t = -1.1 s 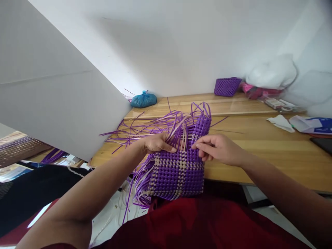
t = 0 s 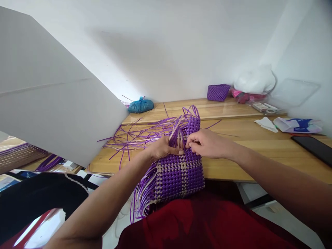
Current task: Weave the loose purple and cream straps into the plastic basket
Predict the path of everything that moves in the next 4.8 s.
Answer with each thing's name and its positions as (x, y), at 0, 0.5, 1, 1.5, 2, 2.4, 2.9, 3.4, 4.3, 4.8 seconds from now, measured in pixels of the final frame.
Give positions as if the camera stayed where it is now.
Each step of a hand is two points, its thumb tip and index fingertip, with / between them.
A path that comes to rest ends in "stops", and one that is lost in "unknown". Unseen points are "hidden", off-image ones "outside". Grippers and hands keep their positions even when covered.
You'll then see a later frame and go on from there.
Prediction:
purple and cream woven basket: (179, 165) (178, 165) (177, 165) (174, 166) (174, 166) (174, 165) (171, 167) (171, 166) (169, 166) (176, 164)
long purple strap: hidden hidden hidden hidden (195, 138) (191, 143) (190, 165) (222, 153) (221, 186) (236, 170)
left hand: (184, 155)/(184, 149) (182, 156)/(181, 150) (182, 155)/(182, 149) (181, 160)/(179, 154) (180, 158)/(179, 154) (180, 160)/(178, 156) (181, 154)/(179, 150) (182, 156)/(175, 157) (179, 151)/(172, 152) (184, 145)/(182, 146)
right hand: (192, 145)/(189, 150) (183, 144)/(186, 145) (186, 141)/(178, 142) (182, 145)/(174, 148) (188, 153)/(177, 142) (184, 155)/(176, 143) (179, 155)/(174, 144) (213, 174)/(214, 179) (207, 151)/(210, 154) (189, 141)/(183, 143)

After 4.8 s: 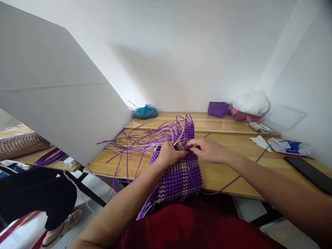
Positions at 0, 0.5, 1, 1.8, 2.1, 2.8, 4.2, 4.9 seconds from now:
long purple strap: (233, 180) (231, 186) (231, 188) (232, 181) (223, 186) (222, 185) (218, 187) (227, 188)
left hand: (187, 152)/(184, 153) (183, 156)/(179, 157) (185, 156)/(179, 155) (186, 155)/(181, 155) stops
right hand: (192, 149)/(185, 151) (188, 157)/(179, 158) (183, 151)/(186, 153) (232, 140)/(242, 148) (187, 155)/(176, 151) (180, 145)/(180, 149) (185, 147)/(182, 148) (191, 156)/(193, 156)

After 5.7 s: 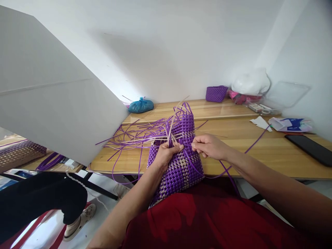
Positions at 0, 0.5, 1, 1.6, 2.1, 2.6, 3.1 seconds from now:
long purple strap: (227, 170) (244, 157) (217, 163) (214, 98) (210, 134) (200, 153) (216, 129)
right hand: (192, 145)/(196, 151) (196, 164)/(189, 165) (184, 137)/(183, 141) (205, 85)/(200, 100) (202, 150)/(201, 158) (179, 133)/(181, 132) (187, 139)/(181, 141)

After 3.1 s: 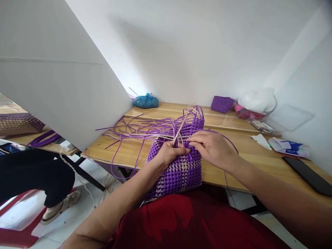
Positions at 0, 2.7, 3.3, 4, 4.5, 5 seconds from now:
long purple strap: (224, 137) hidden (155, 169) (146, 170) (177, 199) (212, 180)
left hand: (191, 151)/(185, 149) (191, 151)/(188, 143) (185, 151)/(183, 148) (182, 151)/(184, 150) (182, 150)/(183, 152) (187, 152)/(186, 150)

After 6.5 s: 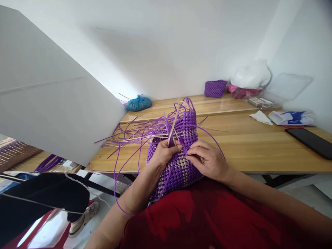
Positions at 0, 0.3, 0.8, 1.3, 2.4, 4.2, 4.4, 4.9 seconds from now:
long purple strap: (186, 152) (189, 154) (193, 155) (189, 156) (187, 157) (201, 118) (201, 114) (193, 100)
left hand: (185, 147)/(181, 145) (184, 146)/(181, 146) (185, 147)/(182, 148) (184, 148)/(181, 149) (185, 150)/(182, 149) (167, 127)/(175, 132) (176, 138)/(177, 139) (178, 143)/(176, 140)
right hand: (191, 156)/(191, 158) (195, 162)/(197, 163) (200, 160)/(202, 165) (195, 157)/(197, 163) (194, 162)/(198, 169) (172, 152)/(173, 150) (176, 134)/(177, 136) (180, 124)/(180, 127)

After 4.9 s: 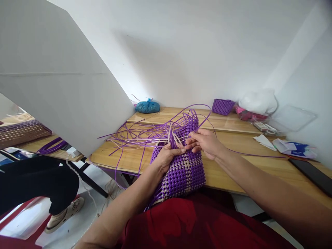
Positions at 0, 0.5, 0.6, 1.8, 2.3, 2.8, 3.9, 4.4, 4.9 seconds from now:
long purple strap: (209, 114) (212, 132) stops
long cream strap: (177, 138) (176, 135) (176, 136) (197, 162) (196, 165) (195, 168) (199, 191) (198, 191) (199, 187)
left hand: (186, 151)/(183, 148) (184, 151)/(182, 148) (185, 152)/(182, 148) (188, 155)/(182, 154) (187, 153)/(183, 153) (187, 152)/(181, 153) (188, 157)/(184, 153) (186, 154)/(183, 153) (184, 149)/(182, 150)
right hand: (189, 134)/(189, 137) (186, 142)/(177, 143) (187, 141)/(178, 141) (213, 164)/(211, 164) unknown

